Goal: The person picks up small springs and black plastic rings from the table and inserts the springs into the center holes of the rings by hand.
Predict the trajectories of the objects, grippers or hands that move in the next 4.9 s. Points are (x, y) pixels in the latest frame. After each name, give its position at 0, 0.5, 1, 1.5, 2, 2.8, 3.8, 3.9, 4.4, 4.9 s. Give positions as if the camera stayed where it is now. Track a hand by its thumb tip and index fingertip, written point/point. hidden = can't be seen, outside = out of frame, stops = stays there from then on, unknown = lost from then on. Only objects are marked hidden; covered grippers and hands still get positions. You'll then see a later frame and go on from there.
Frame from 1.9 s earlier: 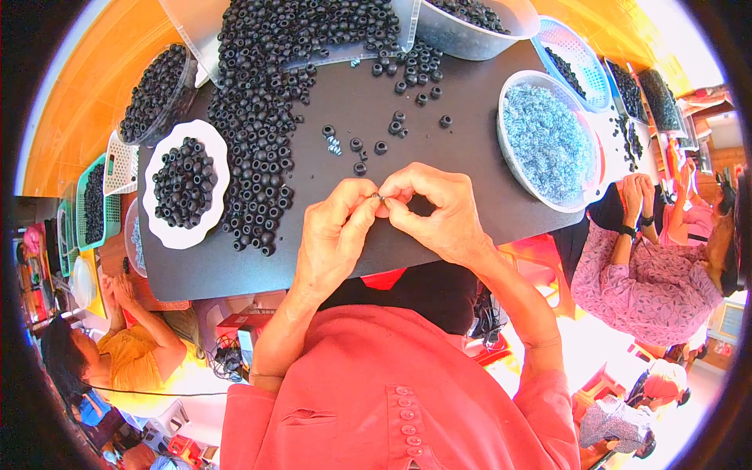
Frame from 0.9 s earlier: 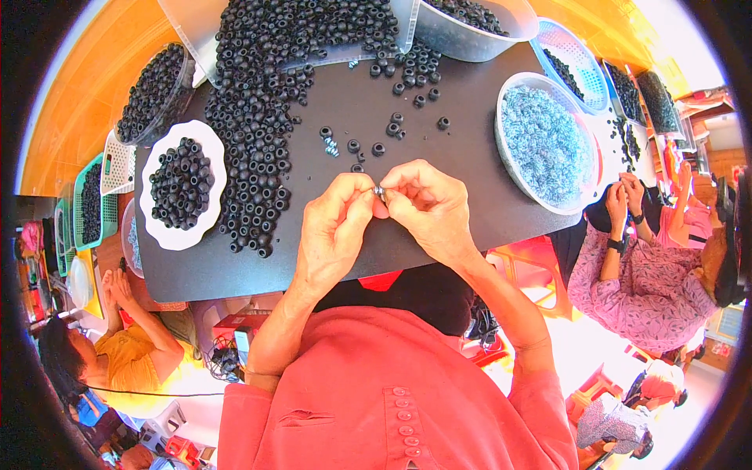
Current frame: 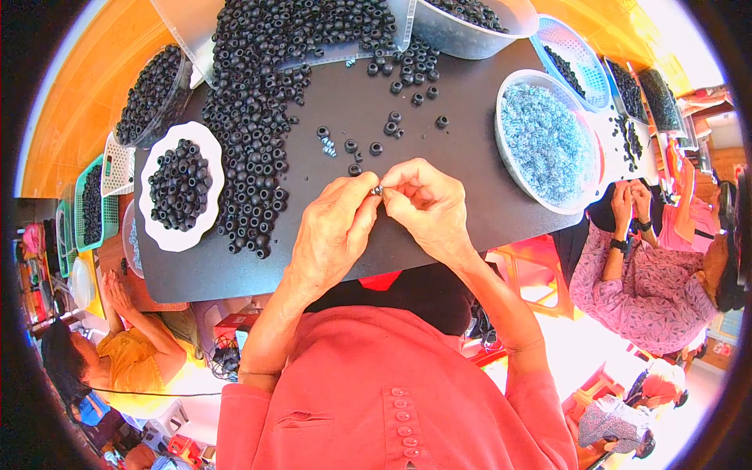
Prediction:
small metal spring: (377, 190) (378, 186) (382, 183) (397, 169) (400, 174) (396, 178) (401, 177) stops
left hand: (368, 199)/(370, 178) (372, 198)/(371, 185) (371, 187)/(374, 178) (375, 187)/(374, 170) (386, 184)/(393, 162) (389, 190)/(392, 176) (392, 189)/(393, 182) (392, 188)/(391, 189) (392, 193)/(396, 177) (395, 189)/(396, 179)
right hand: (386, 193)/(385, 183) (385, 195)/(384, 185) (388, 191)/(389, 182) (406, 175)/(409, 167) (407, 176)/(408, 167) (406, 186)/(407, 177) stops

